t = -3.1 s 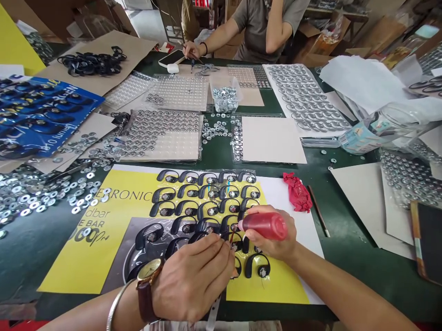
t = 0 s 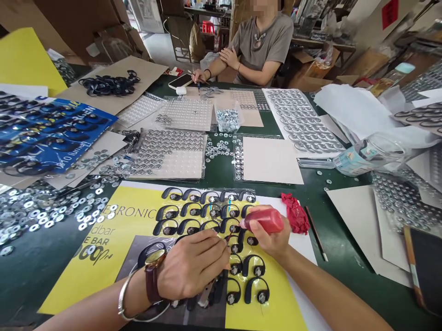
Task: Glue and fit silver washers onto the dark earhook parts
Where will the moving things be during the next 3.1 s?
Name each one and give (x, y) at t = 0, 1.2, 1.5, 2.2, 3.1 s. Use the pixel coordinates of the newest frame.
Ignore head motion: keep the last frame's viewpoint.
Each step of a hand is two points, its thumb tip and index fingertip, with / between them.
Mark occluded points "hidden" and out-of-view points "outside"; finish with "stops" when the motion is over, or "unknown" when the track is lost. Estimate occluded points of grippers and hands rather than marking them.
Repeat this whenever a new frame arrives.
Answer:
metal tweezers: (208, 289) (211, 284) (212, 284) (210, 271) (207, 239)
left hand: (227, 265)/(233, 254) (231, 261)/(235, 253) (231, 261)/(235, 253) (226, 252)/(235, 250) (223, 235)/(231, 236)
right hand: (249, 221)/(249, 215) (245, 225)/(249, 219) (245, 226)/(249, 221) stops

